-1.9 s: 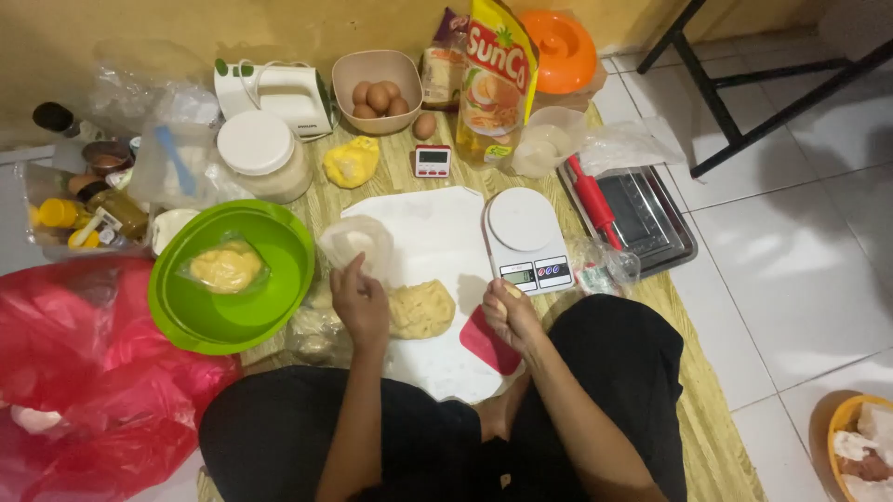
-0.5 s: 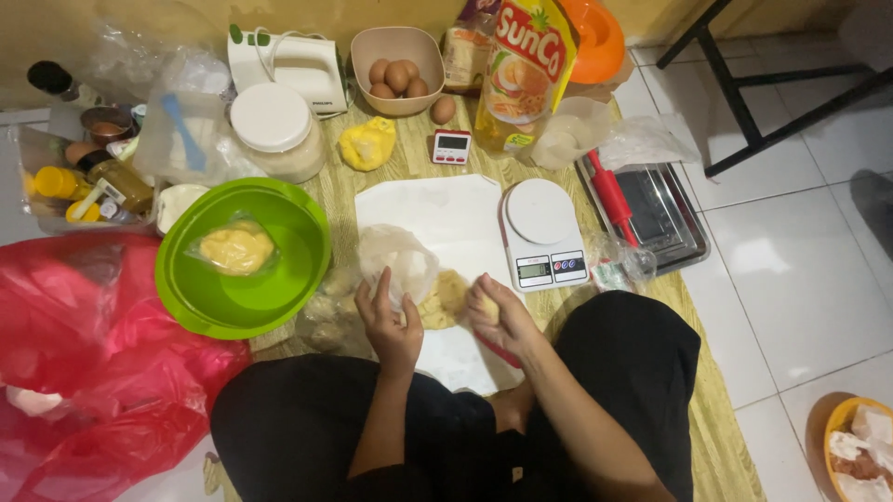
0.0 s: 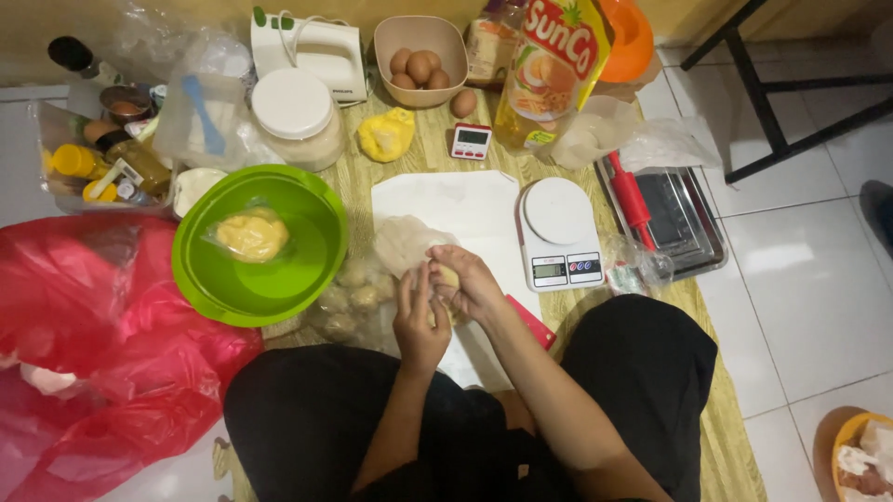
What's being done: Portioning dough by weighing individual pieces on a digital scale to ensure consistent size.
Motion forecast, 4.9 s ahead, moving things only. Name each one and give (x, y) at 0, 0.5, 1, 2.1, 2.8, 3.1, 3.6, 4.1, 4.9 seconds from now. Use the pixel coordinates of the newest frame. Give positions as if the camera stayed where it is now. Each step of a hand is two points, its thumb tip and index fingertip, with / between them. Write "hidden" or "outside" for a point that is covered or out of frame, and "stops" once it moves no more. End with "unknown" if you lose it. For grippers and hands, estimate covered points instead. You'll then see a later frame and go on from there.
large slab of yellow dough: (449, 296) (449, 296) (445, 295) (470, 269) (470, 269) (470, 269) (470, 269) (470, 269) (479, 266)
red dough scraper: (532, 323) (532, 323) (532, 323) (532, 323) (532, 323) (532, 323) (532, 323) (532, 323) (512, 327)
small yellow dough piece: (445, 278) (501, 295) (459, 333) (530, 269) (438, 355) hidden hidden hidden hidden
left hand: (433, 297)/(428, 268) (361, 304)/(335, 295) (397, 307)/(381, 279) (407, 286)/(398, 282) (405, 343)/(412, 334) (414, 347)/(414, 332) (424, 347)/(421, 331) (414, 352)/(411, 343) (485, 310)/(468, 270)
right hand: (439, 249)/(432, 250) (502, 271)/(482, 277) (456, 295)/(449, 318) (520, 272)/(526, 263) (421, 330)/(420, 344) (397, 324)/(391, 320) (391, 340)/(381, 322) (420, 340)/(423, 326) (507, 349)/(521, 301)

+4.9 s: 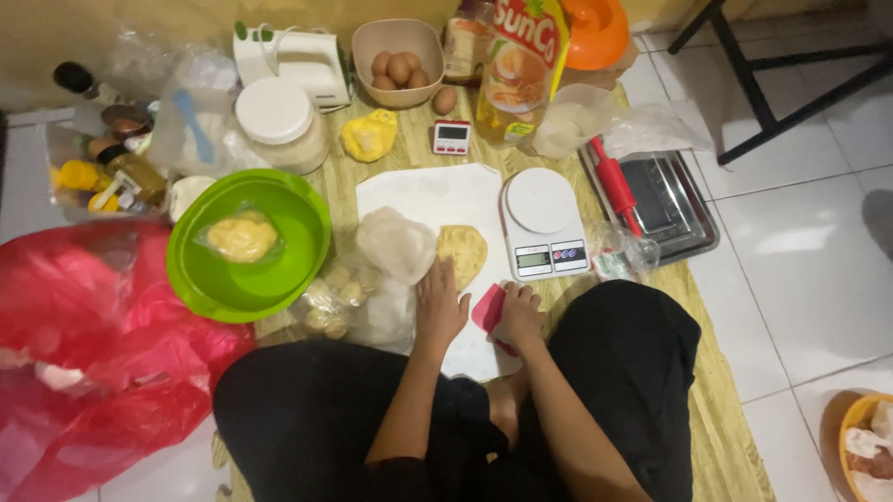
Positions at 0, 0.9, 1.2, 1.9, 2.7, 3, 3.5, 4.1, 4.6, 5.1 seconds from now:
large slab of yellow dough: (459, 255) (450, 291) (444, 285) (446, 267) (447, 285) (451, 293) (452, 291) (451, 295) (440, 291) (441, 290)
red dough scraper: (493, 312) (501, 291) (466, 270) (464, 259) (462, 245) (491, 264) (518, 298) (510, 329) stops
small yellow dough piece: hidden hidden hidden hidden hidden hidden (481, 277) (480, 275) (483, 296) (484, 306)
left hand: (469, 298)/(450, 260) (464, 321)/(441, 283) (459, 306)/(447, 275) (460, 306)/(453, 274) (463, 309)/(450, 281) (461, 311)/(448, 280) (462, 310)/(448, 279) (463, 314)/(450, 282) (473, 309)/(466, 285) (467, 309)/(468, 285)
right hand: (496, 337)/(508, 290) (498, 292)/(515, 277) (470, 283)/(479, 268) (458, 271)/(463, 269) (464, 268)/(468, 258) (486, 259)/(501, 252) (508, 293)/(527, 281) (473, 292)/(492, 255) (473, 299)/(483, 289) (473, 301)/(467, 289)

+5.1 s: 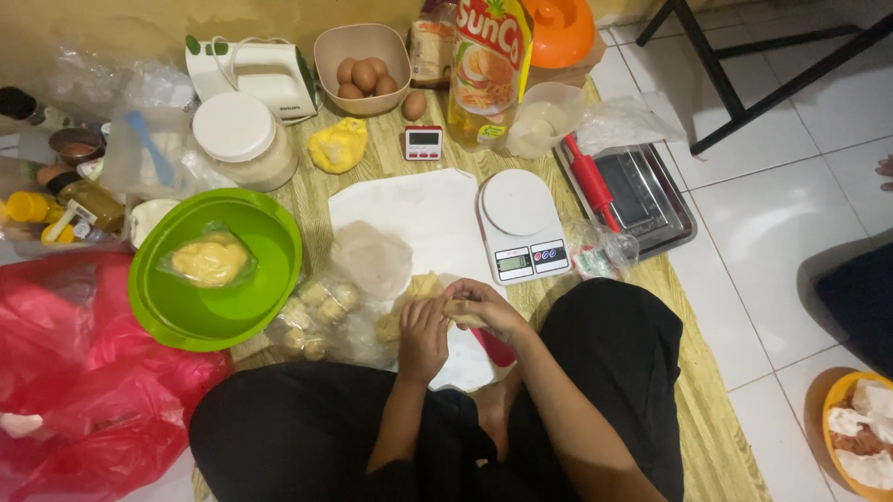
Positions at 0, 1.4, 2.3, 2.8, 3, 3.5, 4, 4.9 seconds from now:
small yellow dough piece: (463, 312) (492, 288) (491, 266) (508, 244) (528, 214) (519, 199) stops
left hand: (447, 317)/(446, 292) (421, 305)/(418, 303) (427, 307)/(423, 308) (447, 314)/(423, 302) (445, 310)/(423, 298) (443, 309)/(422, 295) (443, 309)/(423, 296) (427, 305)/(423, 302)
right hand: (452, 309)/(445, 296) (476, 282)/(477, 275) (503, 248)/(488, 245) (513, 215)/(505, 240) (518, 230)/(536, 199) (525, 213)/(529, 180) (544, 214)/(543, 195) (519, 216)/(532, 198)

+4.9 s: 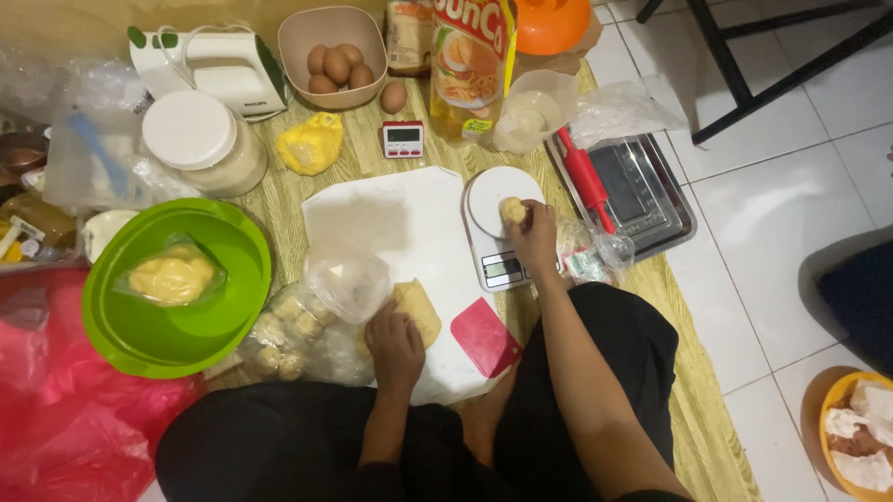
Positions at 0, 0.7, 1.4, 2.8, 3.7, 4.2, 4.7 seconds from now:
small yellow dough piece: (512, 211) (513, 211) (513, 211) (508, 207) (548, 216) (549, 226) (513, 205)
left hand: (413, 321)/(408, 318) (426, 341)/(397, 303) (426, 328)/(418, 308) (418, 317)/(400, 301) stops
right hand: (510, 222)/(524, 203) (420, 335)/(411, 322) (426, 326)/(416, 316) (519, 222)/(522, 193) (552, 202)/(548, 192) (575, 191)/(555, 205) (530, 218)/(538, 193)

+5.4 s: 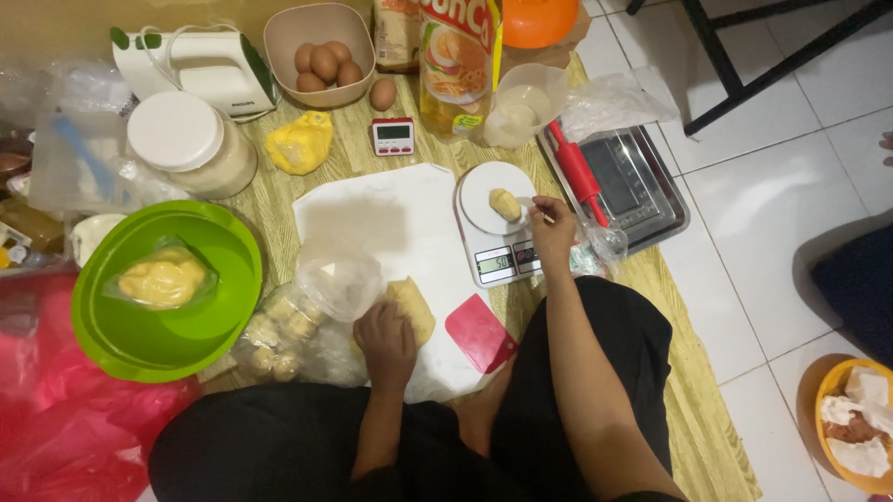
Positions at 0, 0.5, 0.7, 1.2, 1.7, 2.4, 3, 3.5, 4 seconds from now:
large slab of yellow dough: (406, 310) (407, 311) (403, 310) (395, 319) (382, 337) (382, 337) (382, 337) (383, 333) (396, 316)
small yellow dough piece: (505, 205) (507, 206) (523, 213) (481, 275) (444, 291) (397, 346) hidden hidden hidden
left hand: (408, 318)/(397, 303) (404, 319)/(402, 316) (426, 334)/(398, 309) (421, 334)/(404, 309) (359, 348)/(338, 331) (336, 352)/(331, 353) (301, 372)/(301, 368) (296, 374)/(293, 373) (287, 379)/(277, 371)
right hand: (532, 210)/(534, 201) (507, 217)/(516, 198) (531, 209)/(523, 196) (484, 249)/(475, 258) (450, 288)/(436, 264) (389, 332)/(376, 324) (333, 368)/(336, 358) (379, 366)/(366, 341) (414, 327)/(412, 309)

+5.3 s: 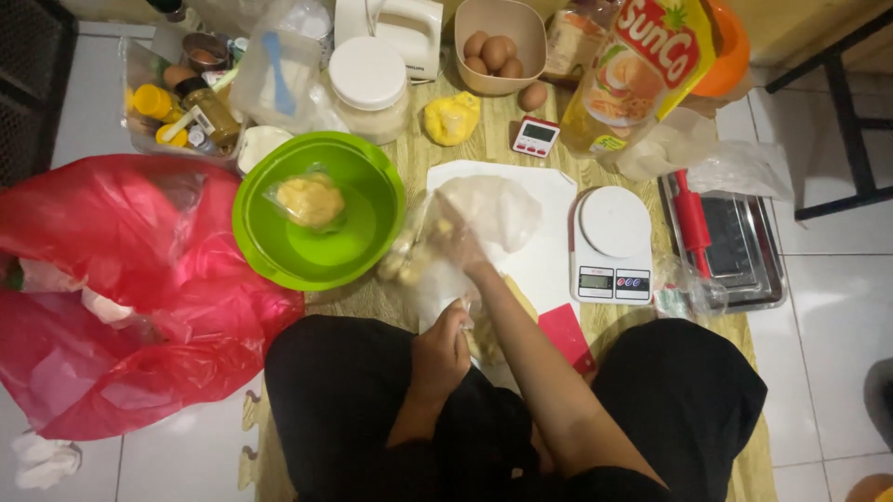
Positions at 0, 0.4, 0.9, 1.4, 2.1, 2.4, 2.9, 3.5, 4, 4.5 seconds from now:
red dough scraper: (565, 337) (565, 337) (565, 337) (565, 337) (558, 335) (570, 302) (487, 307) (491, 301) (559, 263) (547, 254)
clear bag of dough balls: (426, 258) (426, 253) (427, 275) (428, 275) (419, 278) stops
left hand: (457, 327)/(467, 324) (464, 319)/(469, 317) (477, 336)/(482, 332) (460, 335)/(456, 330) (526, 338)/(511, 302) (527, 349)/(488, 306) (522, 345)/(492, 312) (520, 348)/(485, 311) stops
right hand: (430, 229)/(438, 193) (445, 271)/(435, 242) (415, 294)/(416, 270) (464, 322)/(456, 312) (549, 359)/(588, 329) (571, 314)/(572, 303) (501, 307)/(506, 299) (505, 296)/(505, 288) (555, 267)/(563, 255) (501, 288)/(503, 259)

